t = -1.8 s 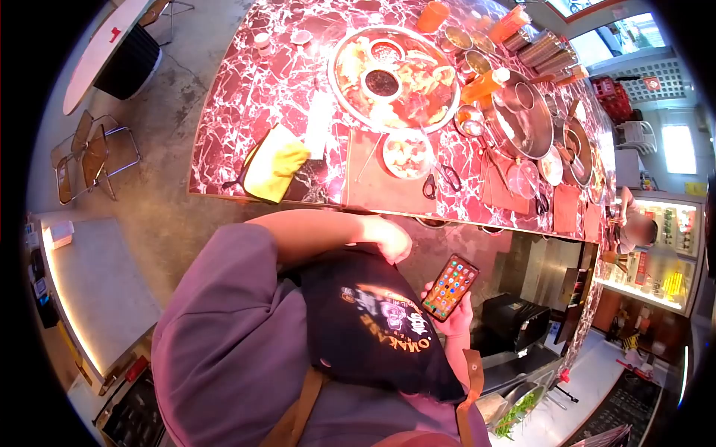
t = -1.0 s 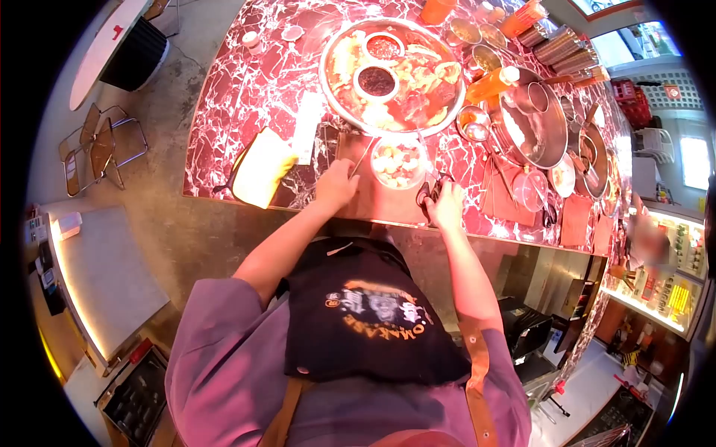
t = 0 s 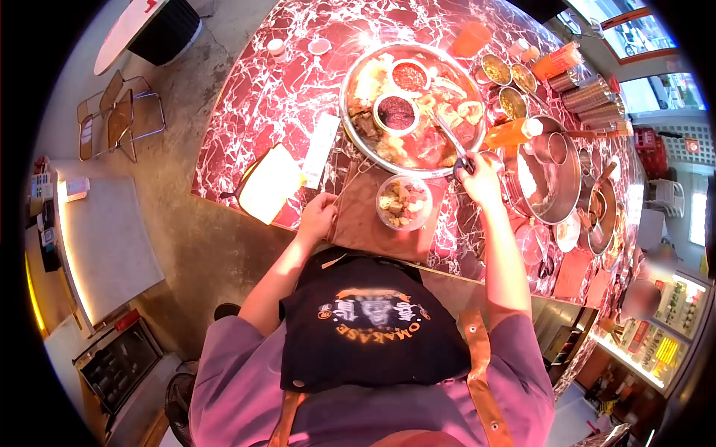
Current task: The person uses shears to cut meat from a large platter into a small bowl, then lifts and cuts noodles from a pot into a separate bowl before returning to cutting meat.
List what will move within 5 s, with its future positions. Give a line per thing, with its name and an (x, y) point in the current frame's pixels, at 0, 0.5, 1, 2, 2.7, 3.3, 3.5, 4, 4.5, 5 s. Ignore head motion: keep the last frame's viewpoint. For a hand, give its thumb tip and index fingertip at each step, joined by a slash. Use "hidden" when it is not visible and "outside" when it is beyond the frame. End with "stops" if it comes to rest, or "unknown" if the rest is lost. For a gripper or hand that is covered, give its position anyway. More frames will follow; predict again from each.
black-handled kitchen shears: (458, 149) (457, 145) (454, 148) (474, 128) (472, 129) (480, 128) (471, 120) (471, 122) (494, 190) (426, 246)
long thin metal fork: (345, 187) (388, 125) (398, 104) (425, 105) (433, 99) (443, 100) (444, 102) (441, 104) (427, 136) (375, 228)
pale piece of meat: hidden hidden hidden hidden hidden hidden hidden (457, 96) (454, 126) (396, 215)
left hand: (336, 207)/(340, 201) (367, 137)/(369, 136) (384, 106)/(385, 106) (414, 113)/(416, 111) (421, 106)/(421, 106) (431, 105)/(432, 102) (432, 107)/(433, 103) (430, 111)/(432, 108) (401, 145)/(407, 140) (354, 239)/(360, 232)
right hand: (459, 170)/(469, 155) (459, 160)/(462, 152) (460, 170)/(463, 156) (481, 159)/(490, 141) (478, 143)/(476, 137) (476, 156)/(492, 140) (463, 144)/(480, 128) (468, 148)/(480, 130) (488, 223)/(503, 201) (444, 278)/(446, 256)

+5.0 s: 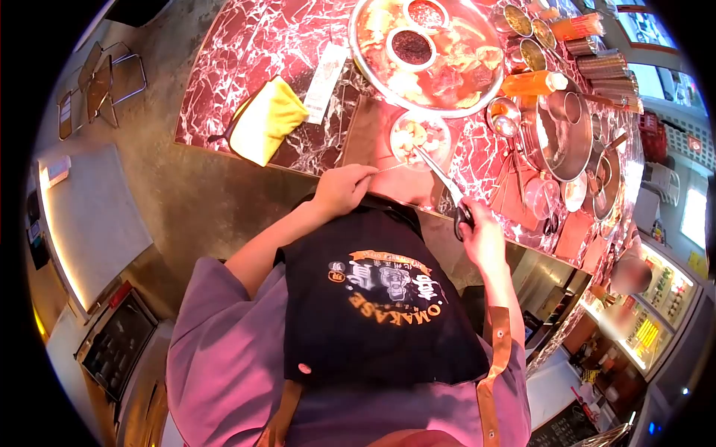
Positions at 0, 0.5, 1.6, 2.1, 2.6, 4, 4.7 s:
black-handled kitchen shears: (451, 188) (456, 181) (462, 158) (455, 175) (453, 175) (403, 39) (438, 41)
long thin metal fork: (392, 167) (380, 167) (389, 137) (383, 148) (381, 145) (353, 71) (342, 81)
left hand: (367, 178)/(374, 170) (359, 178)/(364, 171) (375, 143)/(380, 137) (365, 156)/(374, 152) (365, 151)/(369, 148) (339, 84)/(340, 83) (331, 95)/(333, 92)
right hand: (464, 226)/(468, 201) (470, 218)/(472, 189) (485, 190)/(478, 163) (461, 212)/(473, 182) (466, 214)/(472, 183) (430, 53)/(428, 44) (461, 57)/(451, 45)

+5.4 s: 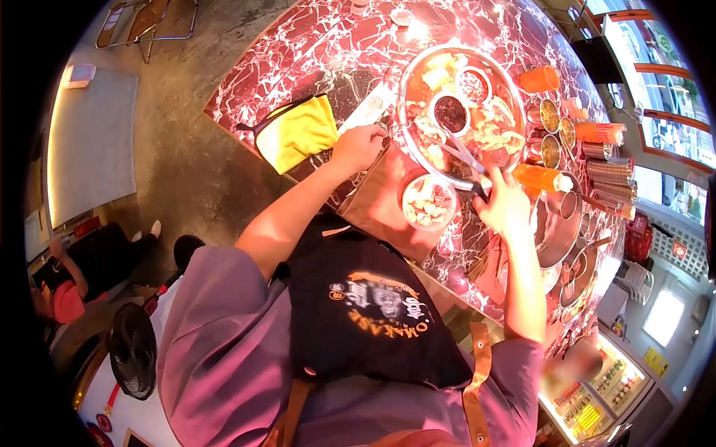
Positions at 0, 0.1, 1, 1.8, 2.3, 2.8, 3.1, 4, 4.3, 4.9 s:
black-handled kitchen shears: (471, 161) (463, 150) (453, 114) (453, 120) (455, 122) (459, 118) (445, 94) (457, 240) (474, 241) (470, 239)
long thin metal fork: (396, 130) (403, 132) (407, 96) (410, 97) (404, 91) (384, 129) (355, 144) (393, 203) (367, 186) (383, 180)
left hand: (380, 138)/(381, 135) (385, 140)/(387, 138) (395, 110)/(399, 106) (394, 111)/(400, 107) (388, 105)/(394, 102) (367, 143)/(372, 140) (343, 165)/(349, 160) (371, 203)/(375, 199) (343, 191)/(348, 187) (351, 192)/(358, 189)
right hand: (480, 198)/(490, 167) (476, 182)/(484, 154) (454, 141)/(465, 118) (461, 149)/(465, 131) (464, 152)/(468, 133) (465, 150)/(476, 128) (460, 115)/(462, 104) (463, 268)/(468, 247) (486, 280)/(495, 251) (489, 264)/(486, 250)

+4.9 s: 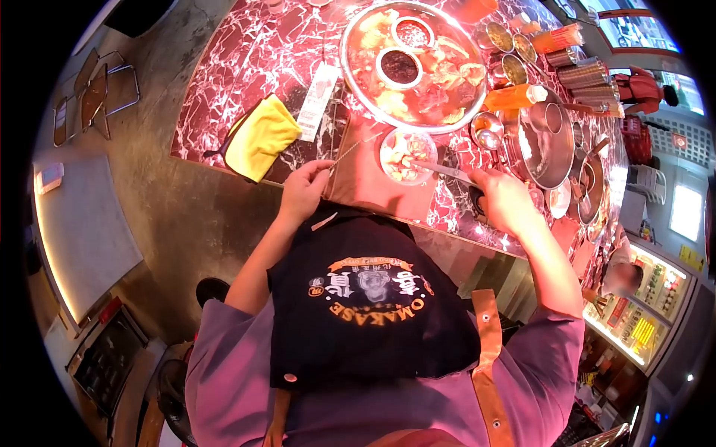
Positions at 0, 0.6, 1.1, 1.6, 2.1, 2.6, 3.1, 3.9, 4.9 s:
black-handled kitchen shears: (458, 174) (495, 111) (475, 101) (486, 115) (492, 111) (466, 119) (499, 106) (498, 113) (492, 108)
long thin metal fork: (351, 149) (411, 108) (430, 106) (438, 106) (427, 92) (419, 103) (438, 98) (452, 99) (450, 98)
left hand: (325, 171)/(330, 166) (392, 112)/(392, 111) (414, 111)/(413, 111) (424, 109)/(421, 110) (412, 95)/(409, 95) (403, 109)/(401, 109) (422, 102)/(421, 102) (434, 102)/(434, 103) (436, 103)/(434, 102)
right hand: (488, 194)/(478, 180) (511, 128)/(510, 119) (488, 112)/(484, 107) (509, 138)/(503, 121) (513, 132)/(507, 114) (471, 132)/(472, 121) (522, 126)/(518, 113) (522, 137)/(514, 118) (516, 130)/(507, 113)

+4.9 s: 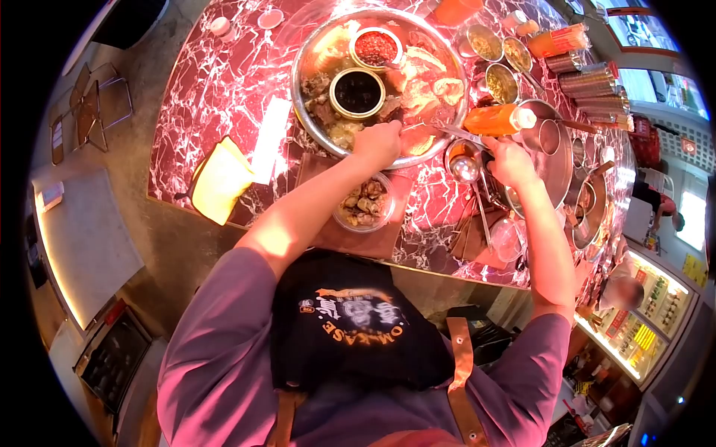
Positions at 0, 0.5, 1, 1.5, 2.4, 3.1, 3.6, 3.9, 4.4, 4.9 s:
black-handled kitchen shears: (468, 136) (465, 135) (456, 139) (453, 153) (392, 252) (402, 234) (385, 158) (370, 134) (396, 152) (411, 171)
long thin metal fork: (415, 126) (419, 125) (416, 126) (410, 124) (324, 221) (306, 210) (325, 145) (299, 131) (290, 152) (325, 154)
left hand: (397, 135)/(397, 132) (403, 131)/(403, 128) (394, 131)/(398, 128) (383, 134)/(388, 132) (307, 226)/(313, 223) (282, 220)/(287, 212) (305, 155)/(309, 151) (286, 148)/(292, 142) (273, 161)/(277, 153) (308, 163)/(312, 159)
right hand: (495, 163)/(486, 141) (491, 156)/(481, 139) (481, 165)/(472, 144) (467, 189)/(472, 160) (405, 289)/(409, 264) (417, 273)/(419, 248) (405, 188)/(402, 160) (391, 169)/(387, 137) (419, 187)/(415, 157) (434, 201)/(430, 180)

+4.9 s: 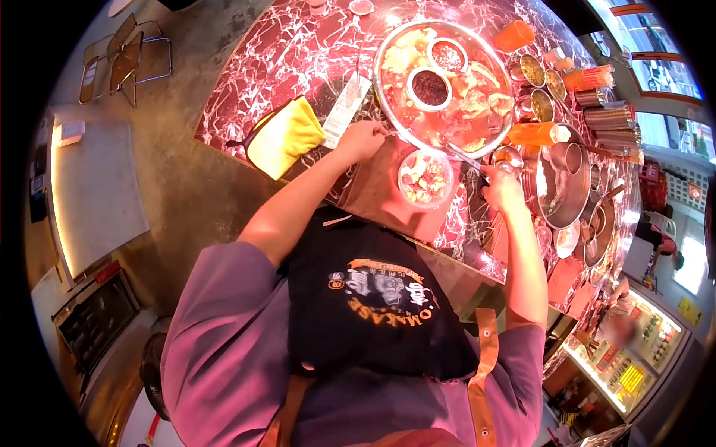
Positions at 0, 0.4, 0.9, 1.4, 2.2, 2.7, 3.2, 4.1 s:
black-handled kitchen shears: (470, 161) (474, 165) (451, 145) (445, 145) (439, 132) (456, 147) (473, 160) (446, 224)
long thin metal fork: (398, 132) (404, 121) (395, 117) (394, 117) (394, 111) (387, 120) (397, 117) (397, 194)
left hand: (382, 136)/(383, 134) (385, 126)/(387, 123) (367, 129)/(368, 127) (373, 124)/(375, 123) (370, 123)/(377, 122) (368, 124)/(376, 125) (372, 129)/(380, 128) (377, 203)/(382, 196)
right hand: (487, 188)/(484, 171) (488, 195)/(487, 172) (460, 181)/(465, 156) (461, 178)/(459, 159) (443, 161)/(449, 137) (467, 184)/(473, 156) (482, 203)/(490, 173) (450, 263)/(462, 235)

